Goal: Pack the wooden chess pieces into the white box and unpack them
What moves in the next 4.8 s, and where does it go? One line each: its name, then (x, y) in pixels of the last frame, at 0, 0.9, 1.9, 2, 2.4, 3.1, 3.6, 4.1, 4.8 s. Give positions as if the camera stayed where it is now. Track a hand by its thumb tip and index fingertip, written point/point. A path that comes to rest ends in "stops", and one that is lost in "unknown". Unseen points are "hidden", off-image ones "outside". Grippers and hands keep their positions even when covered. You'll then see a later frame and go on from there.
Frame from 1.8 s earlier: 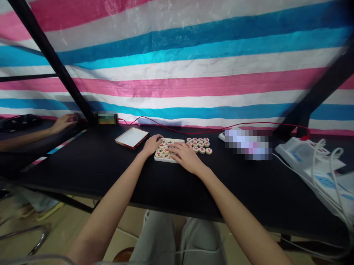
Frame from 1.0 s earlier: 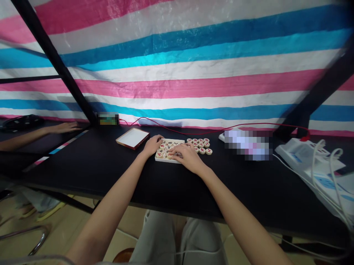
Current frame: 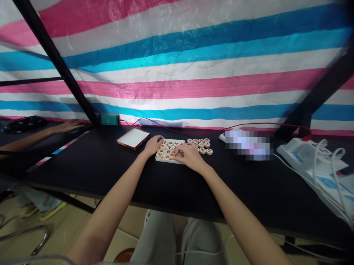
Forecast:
round wooden piece, red character: (174, 154) (175, 154) (199, 153) (200, 153) (202, 153) (198, 153) stops
round wooden piece, red character: hidden hidden hidden hidden hidden hidden hidden (168, 147) (209, 156)
right hand: (172, 156)/(176, 157) (174, 159)/(175, 157) (200, 154)/(202, 154) (201, 153)/(203, 153) (203, 153)/(205, 154) (198, 154)/(200, 155) (185, 151)/(181, 149) (167, 151)/(165, 149) (207, 159)/(206, 156)

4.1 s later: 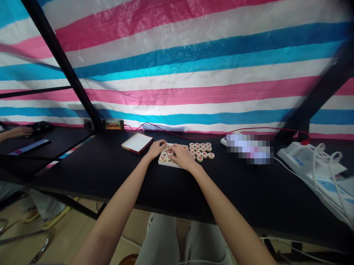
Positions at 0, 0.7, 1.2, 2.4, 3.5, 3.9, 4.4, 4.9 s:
round wooden piece, red character: (170, 151) (210, 160) (205, 161) stops
round wooden piece, red character: hidden hidden hidden hidden (168, 154) (204, 157) (215, 161) (214, 162)
right hand: (169, 155)/(168, 153) (209, 162)/(207, 160) (208, 163)/(206, 162) (180, 159)/(175, 157) (167, 157)/(167, 154) (202, 157)/(201, 155) (215, 162)/(215, 160) (215, 163)/(214, 161)

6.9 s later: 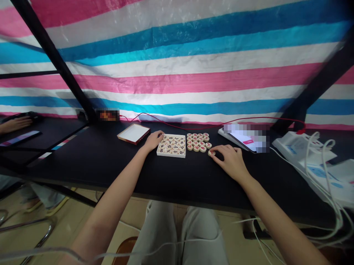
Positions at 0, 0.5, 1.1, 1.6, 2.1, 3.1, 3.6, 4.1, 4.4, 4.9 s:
round wooden piece, black character: hidden hidden hidden hidden hidden (167, 149) (169, 146) (182, 151) (189, 151) (189, 153)
right hand: (212, 154)/(211, 153) (212, 154)/(211, 153) (185, 151)/(181, 149) (169, 152)/(166, 149) (168, 154)/(166, 151) (164, 154)/(165, 151) (167, 149)/(168, 145) (182, 153)/(181, 148) (189, 153)/(188, 148) (190, 154)/(188, 150)

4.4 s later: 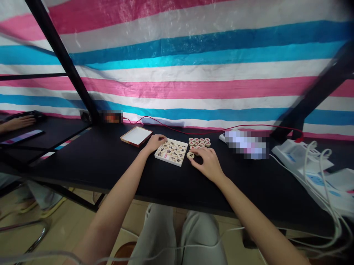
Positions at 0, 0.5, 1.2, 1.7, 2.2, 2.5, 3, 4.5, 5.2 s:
right hand: (192, 158)/(190, 153) (192, 158)/(190, 155) (197, 157)/(195, 153) (195, 158)/(194, 154) (195, 158)/(193, 157) (196, 159)/(194, 158) (179, 157)/(177, 158) (178, 162)/(178, 160) (178, 162)/(179, 160)

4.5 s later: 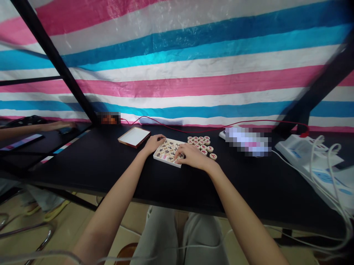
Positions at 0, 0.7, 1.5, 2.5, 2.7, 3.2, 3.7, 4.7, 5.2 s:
round wooden piece, black character: (178, 158) (178, 158) (182, 151) (198, 157) (197, 159) (198, 159) (198, 157) hidden hidden
right hand: (176, 162)/(176, 161) (176, 163)/(178, 161) (183, 152)/(181, 149) (198, 157)/(197, 156) (198, 158)/(197, 158) (197, 162)/(197, 159) (199, 160)/(197, 157) (172, 161)/(168, 156) (172, 161)/(168, 156)

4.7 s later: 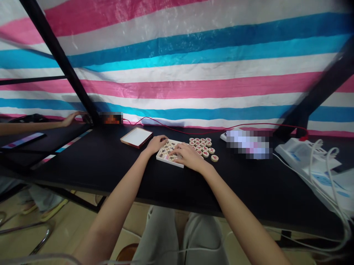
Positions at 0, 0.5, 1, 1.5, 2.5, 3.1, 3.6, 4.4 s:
round wooden piece, black character: (173, 158) (173, 157) (176, 150) (208, 154) (207, 158) (207, 158) (206, 162) (208, 162)
right hand: (174, 162)/(170, 157) (174, 162)/(170, 157) (176, 153)/(177, 148) (208, 157)/(209, 153) (209, 161)/(206, 156) (208, 162)/(207, 157) (207, 165)/(207, 160) (208, 164)/(209, 160)

